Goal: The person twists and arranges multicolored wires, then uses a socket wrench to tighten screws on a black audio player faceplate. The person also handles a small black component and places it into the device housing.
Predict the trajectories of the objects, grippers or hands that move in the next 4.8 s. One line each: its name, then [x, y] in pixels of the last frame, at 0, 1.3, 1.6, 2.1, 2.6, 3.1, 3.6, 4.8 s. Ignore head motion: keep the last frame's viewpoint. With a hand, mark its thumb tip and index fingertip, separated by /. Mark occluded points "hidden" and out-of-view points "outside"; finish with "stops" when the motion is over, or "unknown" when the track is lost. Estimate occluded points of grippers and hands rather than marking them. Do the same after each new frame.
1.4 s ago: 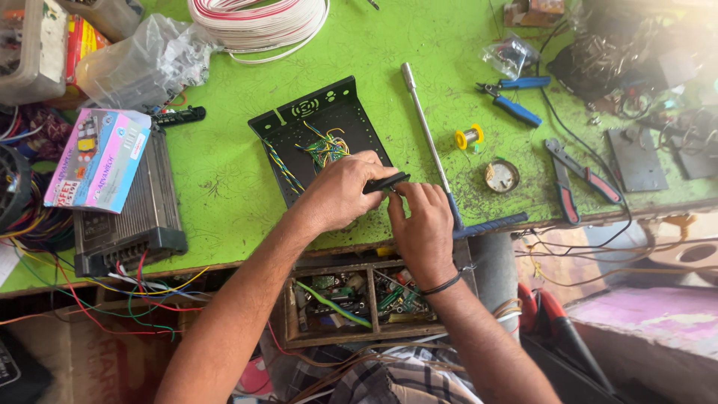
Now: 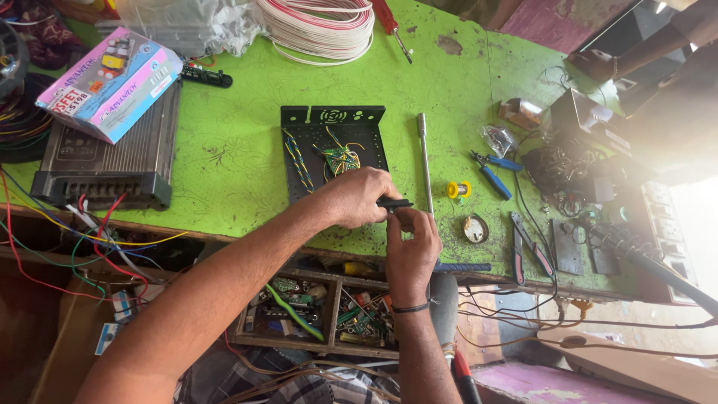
right hand: [392, 217]/[399, 214] [400, 209]/[406, 206] [400, 207]/[409, 206] [400, 207]/[408, 205] [399, 207]/[406, 207] [414, 218]/[411, 205] [419, 219]/[410, 205] [393, 211]/[404, 205]

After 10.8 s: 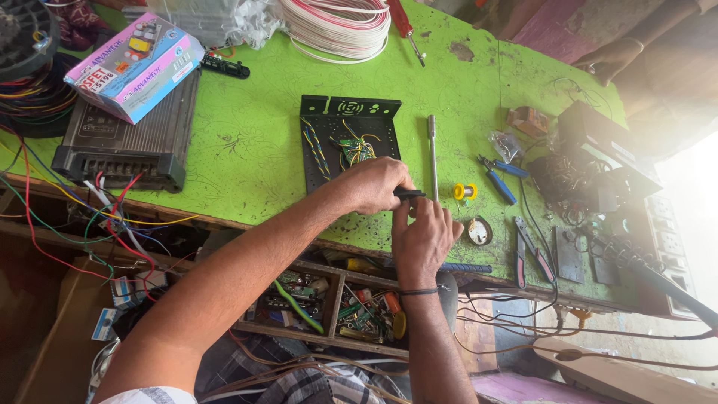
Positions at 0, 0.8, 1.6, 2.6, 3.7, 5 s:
black metal audio player housing: [351, 146] [352, 146] [354, 149] [356, 152] [349, 133] [343, 170]
T-handle socket wrench with blue grip: [435, 193] [435, 193] [435, 193] [435, 193] [469, 207] [436, 323]
left hand: [395, 205]/[411, 199] [386, 204]/[402, 196] [403, 152]/[408, 158] [402, 167]/[413, 159] [391, 146]/[406, 136] [384, 223]/[386, 218]
right hand: [405, 202]/[413, 206] [443, 263]/[453, 254] [398, 184]/[401, 164] [405, 185]/[408, 164] [430, 276]/[430, 262] outside/[433, 386]

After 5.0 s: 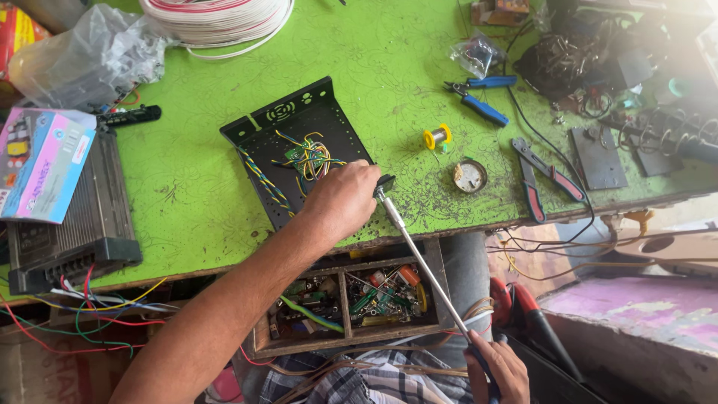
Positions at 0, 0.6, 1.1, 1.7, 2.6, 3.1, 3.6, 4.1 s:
T-handle socket wrench with blue grip: [438, 286] [433, 297] [446, 293] [448, 291] [451, 290] [441, 306] [435, 298] [435, 297]
left hand: [366, 195]/[367, 189] [372, 203]/[367, 188] [374, 200]/[383, 173] [375, 196]/[384, 177] [377, 194]/[384, 179] [380, 215]/[371, 181] [369, 206]/[368, 184] [363, 193]/[367, 185]
right hand: [470, 355]/[476, 333] [471, 365]/[476, 346] [481, 366]/[492, 349] [485, 364]/[488, 351] [506, 379]/[506, 355] [476, 383]/[481, 361] [466, 382]/[467, 355] [468, 386]/[464, 365]

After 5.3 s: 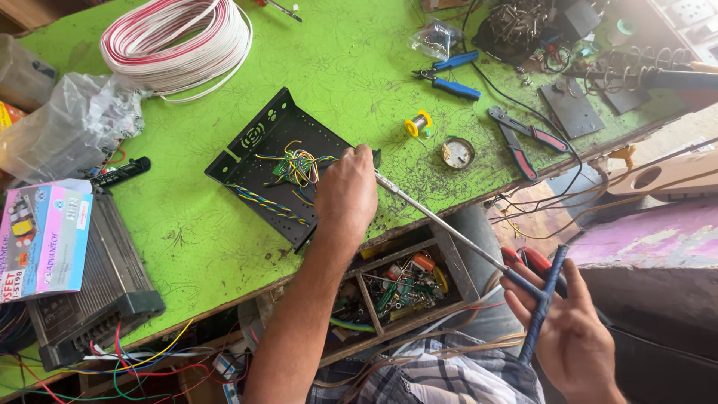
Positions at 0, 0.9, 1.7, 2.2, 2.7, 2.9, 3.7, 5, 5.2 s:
black metal audio player housing: [289, 171] [288, 171] [287, 172] [288, 168] [307, 164] stops
T-handle socket wrench with blue grip: [468, 242] [466, 241] [462, 250] [476, 251] [461, 283] [459, 288] [458, 279] [472, 268] [472, 275]
left hand: [360, 171]/[359, 165] [357, 174]/[358, 166] [357, 175]/[357, 166] [297, 246]/[270, 213] [343, 236]/[329, 210] [345, 235]/[333, 210] [346, 237]/[334, 211] [351, 233]/[336, 208] [353, 234]/[338, 209]
right hand: [556, 313]/[559, 247] [526, 300]/[524, 295] [527, 302]/[518, 316] [552, 316]/[547, 303] [538, 341]/[542, 319] [540, 343]/[542, 322] [538, 330]/[542, 306] [570, 311]/[575, 290] [551, 325]/[567, 308]

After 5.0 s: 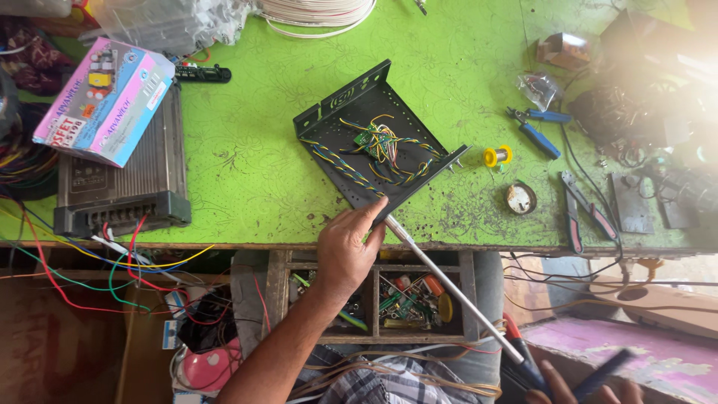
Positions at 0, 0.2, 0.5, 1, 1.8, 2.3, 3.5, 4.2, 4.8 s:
black metal audio player housing: [376, 148] [376, 149] [377, 149] [377, 145] [376, 162] [386, 179] [365, 190] [371, 176] [371, 176]
T-handle socket wrench with blue grip: [466, 305] [466, 311] [469, 310] [557, 291] [483, 42] [472, 44] stops
small green circuit board with wires: [376, 140] [376, 140] [376, 140] [376, 140] [376, 140] hidden [334, 159] [344, 144] [344, 144]
twisted multicolored wire bundle: [420, 144] [420, 144] [420, 144] [420, 144] [420, 144] [420, 144] [384, 126] [412, 136] [457, 104]
left hand: [383, 225]/[384, 197] [384, 227]/[385, 198] [384, 226]/[385, 199] [388, 224]/[383, 192] [426, 243]/[407, 210] [440, 183]/[419, 143] [352, 136]/[348, 132] [343, 191]/[329, 167] [317, 201]/[302, 159]
right hand: [538, 380]/[548, 363] [517, 386]/[537, 376] [522, 381]/[537, 383] [611, 360]/[624, 359] [480, 90]/[482, 69] [449, 110]/[454, 67] [426, 205]/[433, 173] [369, 189]/[364, 177] [449, 100]/[439, 100]

